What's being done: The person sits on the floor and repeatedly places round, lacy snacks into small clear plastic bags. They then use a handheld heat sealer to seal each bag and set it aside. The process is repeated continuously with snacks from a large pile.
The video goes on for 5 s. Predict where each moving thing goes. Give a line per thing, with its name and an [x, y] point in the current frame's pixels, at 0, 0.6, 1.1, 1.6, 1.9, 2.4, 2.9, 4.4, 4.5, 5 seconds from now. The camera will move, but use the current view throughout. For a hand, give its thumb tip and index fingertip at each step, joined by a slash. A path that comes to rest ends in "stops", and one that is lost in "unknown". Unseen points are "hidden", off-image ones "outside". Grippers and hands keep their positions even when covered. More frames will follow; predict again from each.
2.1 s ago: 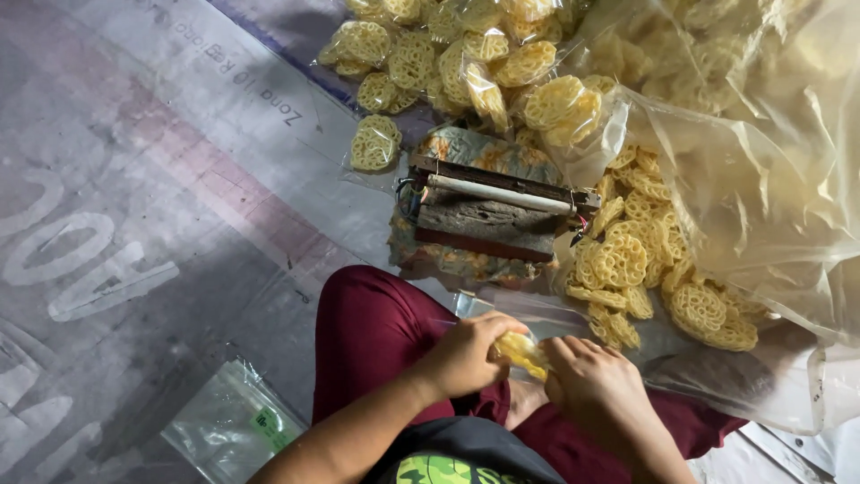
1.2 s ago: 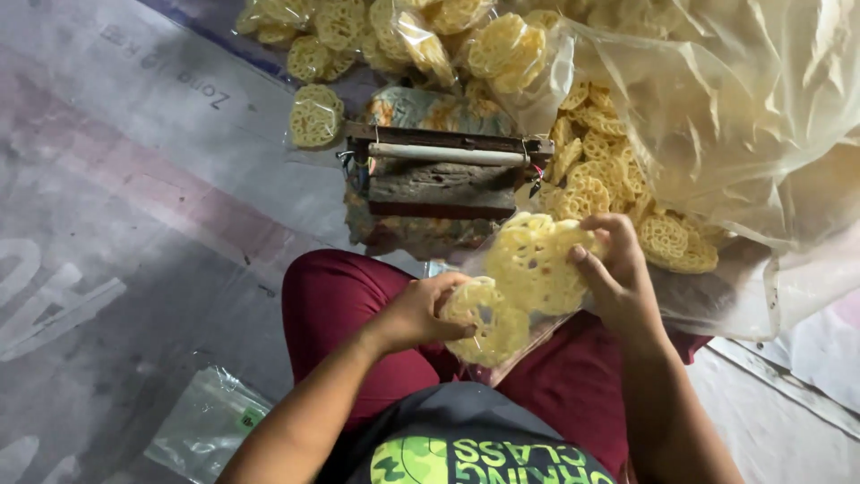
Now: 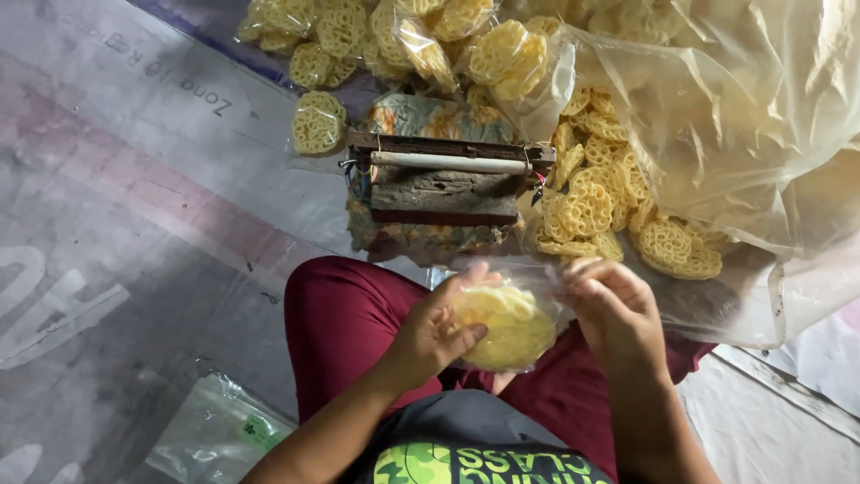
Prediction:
small clear plastic bag: [505, 317] [503, 300] [502, 301] [471, 306] [463, 275] [454, 230] [452, 228] [540, 221] [556, 54] hidden
stack of round lacy snacks: [503, 325] [497, 300] [494, 297] [461, 316] [457, 274] [453, 234] [452, 232] [539, 224] [556, 54] hidden
left hand: [486, 335]/[481, 266] [452, 295]/[452, 243] [449, 302]/[451, 300] [412, 278]/[418, 273] [410, 272]/[418, 265] [410, 179]/[414, 185] [408, 176]/[411, 179] [416, 261]/[436, 248] [471, 282]/[471, 270] [478, 304]/[482, 282]
right hand: [581, 286]/[573, 291] [594, 302]/[589, 291] [586, 317]/[577, 312] [555, 301]/[541, 297] [517, 286]/[515, 278] [505, 183]/[502, 185] [504, 181]/[502, 184] [614, 280]/[593, 220] [627, 234]/[619, 191] [599, 217]/[610, 218]

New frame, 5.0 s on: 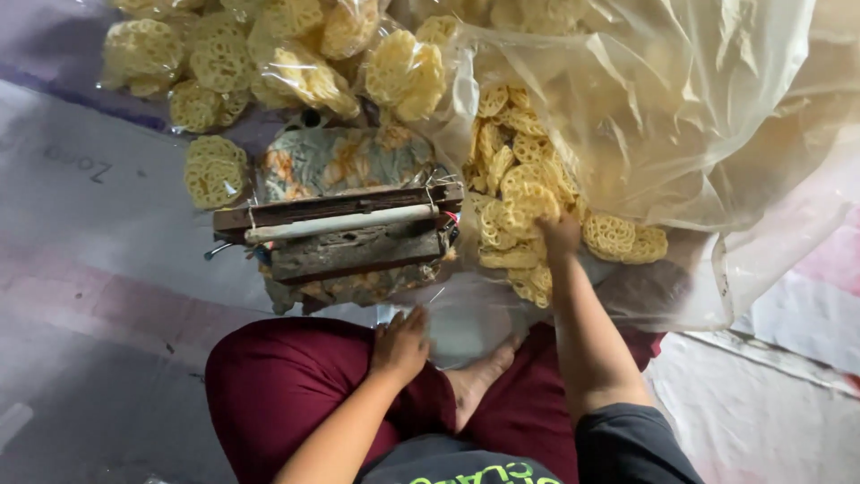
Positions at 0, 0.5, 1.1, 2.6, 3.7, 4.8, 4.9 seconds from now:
small clear plastic bag: [464, 329] [456, 327] [416, 385] [410, 378] [406, 414] [409, 415] [407, 426]
stack of round lacy snacks: [529, 204] [539, 229] [500, 319] [420, 344] [417, 413] [410, 425] [405, 435]
left hand: [425, 339]/[426, 314] [411, 342]/[401, 319] [396, 378]/[400, 370] [394, 391]/[399, 357] [398, 442]/[376, 337] [378, 462]/[391, 391] [367, 453]/[389, 393]
right hand: [540, 213]/[552, 211] [554, 239]/[557, 237] [528, 341]/[515, 312] [424, 383]/[426, 337] [454, 392]/[443, 354] [487, 355]/[470, 358] [483, 374]/[455, 371]

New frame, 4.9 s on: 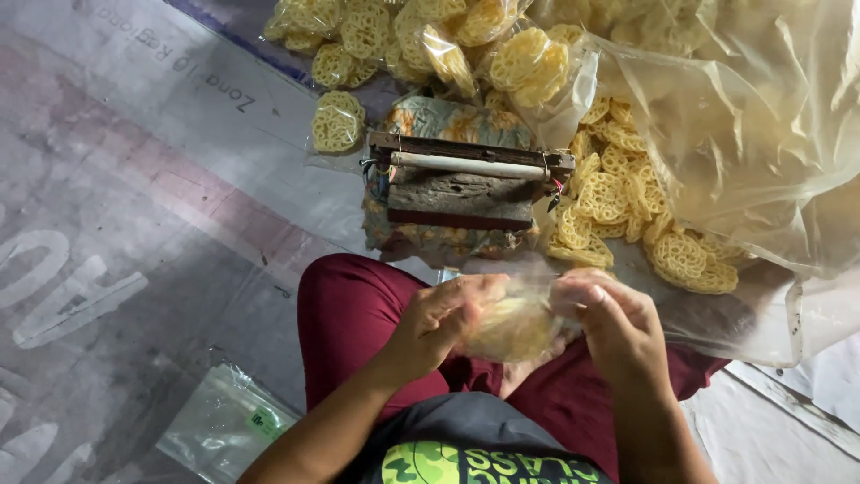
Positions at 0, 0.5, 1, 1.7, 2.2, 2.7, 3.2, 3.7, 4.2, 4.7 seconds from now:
small clear plastic bag: [511, 320] [526, 314] [495, 326] [473, 239] [473, 238] [472, 251] [500, 311] [504, 341] hidden hidden
stack of round lacy snacks: [508, 327] [523, 309] [489, 336] [472, 247] [473, 244] [466, 257] [486, 313] [507, 345] hidden hidden
left hand: [483, 324]/[500, 290] [474, 310]/[479, 303] [437, 290]/[449, 285] [434, 181]/[437, 187] [432, 180]/[433, 182] [452, 229]/[450, 226] [438, 291]/[447, 292] [496, 336]/[492, 314] [658, 469]/[670, 403] outside
right hand: [587, 290]/[556, 291] [590, 332]/[585, 329] [572, 321]/[561, 324] [525, 191]/[524, 191] [522, 186]/[523, 188] [521, 216]/[523, 205] [609, 280]/[598, 283] [520, 373]/[500, 316] [656, 198]/[646, 162] [598, 270]/[616, 248]

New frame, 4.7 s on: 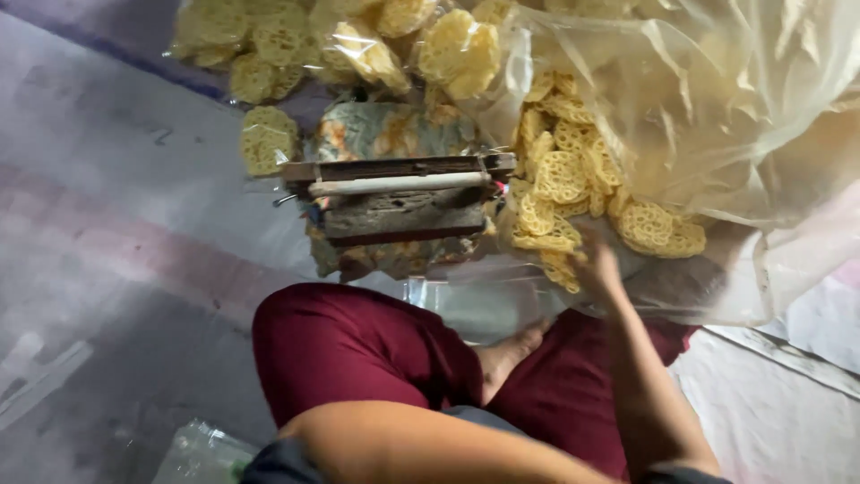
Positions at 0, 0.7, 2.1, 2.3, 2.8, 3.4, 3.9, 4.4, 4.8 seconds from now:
small clear plastic bag: hidden [489, 304] [475, 326] [473, 314] [469, 323] [475, 323] [470, 342] [457, 387] [475, 381]
stack of round lacy snacks: [546, 231] [568, 254] [517, 310] [508, 303] [515, 307] [496, 291] [483, 332] [465, 374] [471, 385]
left hand: outside [470, 325]/[466, 300] [451, 313]/[457, 323] [445, 318]/[458, 289] [443, 306]/[447, 298] [455, 338]/[468, 297] [459, 328]/[465, 283] [464, 400]/[473, 352] [475, 393]/[487, 343]
right hand: [565, 253]/[581, 227] [582, 255]/[585, 269] [535, 341]/[538, 310] [513, 332]/[520, 305] [519, 340]/[529, 310] [514, 335]/[509, 295] [509, 351]/[513, 345] [507, 375]/[501, 371] [513, 363]/[513, 360]

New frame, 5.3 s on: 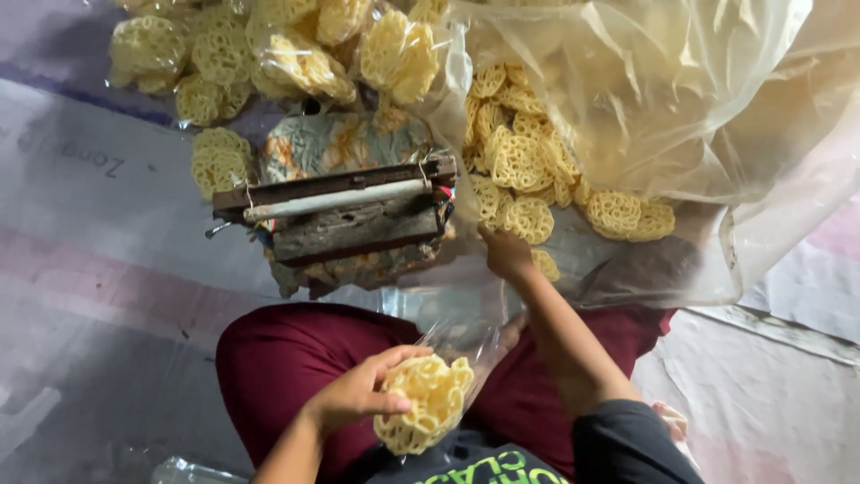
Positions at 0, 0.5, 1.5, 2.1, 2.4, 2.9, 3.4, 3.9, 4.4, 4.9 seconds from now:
small clear plastic bag: [430, 387] [425, 341] [430, 317] [453, 289] [457, 291] [461, 325] [458, 319] [452, 332] [459, 369] [471, 362]
stack of round lacy snacks: [425, 402] [420, 357] [429, 328] [452, 303] [451, 308] [458, 323] [450, 320] [444, 337] [456, 369] [465, 364]
broken lacy snack piece: [543, 265] hidden hidden hidden [553, 246] [473, 306] [503, 322] [453, 340] hidden hidden
left hand: [409, 408]/[430, 353] [406, 358]/[417, 318] [416, 330]/[414, 299] [458, 328]/[433, 273] [459, 344]/[427, 276] [462, 349]/[446, 299] [441, 350]/[424, 307] [444, 361]/[433, 316] [457, 389]/[451, 323] [460, 389]/[457, 327]
right hand: [499, 247]/[479, 225] [537, 245]/[522, 235] [599, 234]/[593, 239] [548, 260]/[557, 243] [543, 259]/[551, 247] [514, 351]/[464, 320] [534, 335]/[514, 322] [511, 336]/[486, 335] [452, 353]/[454, 339] [509, 345]/[484, 326]

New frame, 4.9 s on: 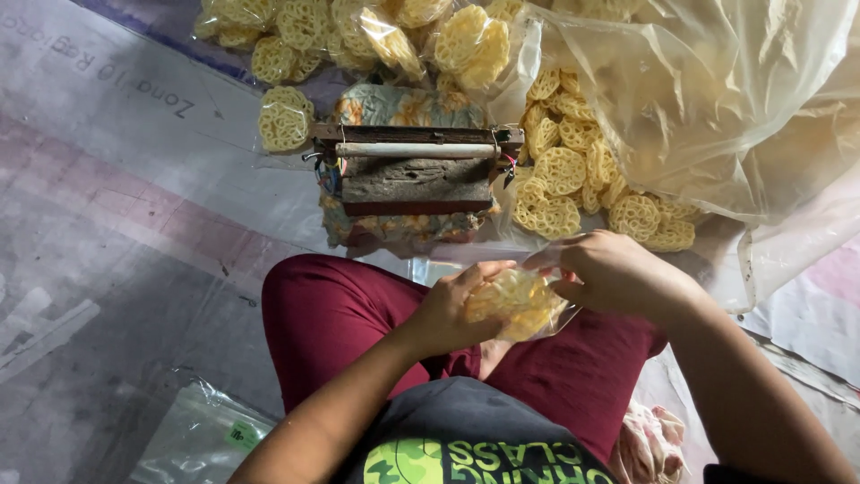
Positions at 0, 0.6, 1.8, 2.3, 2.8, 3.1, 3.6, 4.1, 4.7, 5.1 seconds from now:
small clear plastic bag: [519, 301] [516, 305] [493, 358] [493, 296] [499, 298] [470, 298] [454, 268] [425, 225] [422, 222] [440, 262]
stack of round lacy snacks: [513, 302] [509, 304] [492, 363] [492, 308] [493, 286] [463, 308] [450, 266] [424, 233] [421, 229] [440, 262]
left hand: [506, 324]/[512, 268] [505, 329]/[511, 268] [504, 303]/[508, 315] [482, 292]/[485, 254] [452, 308]/[470, 295] [413, 272]/[407, 266] [400, 262]/[406, 264] [381, 173]/[385, 179] [376, 170]/[378, 173] [432, 249]/[427, 245]
right hand: [558, 288]/[533, 273] [555, 297]/[533, 278] [503, 309]/[495, 304] [551, 280]/[542, 279] [555, 316]/[548, 312] [561, 279]/[554, 283] [511, 267]/[504, 271] [475, 172]/[474, 176] [474, 169]/[475, 173] [430, 249]/[438, 237]

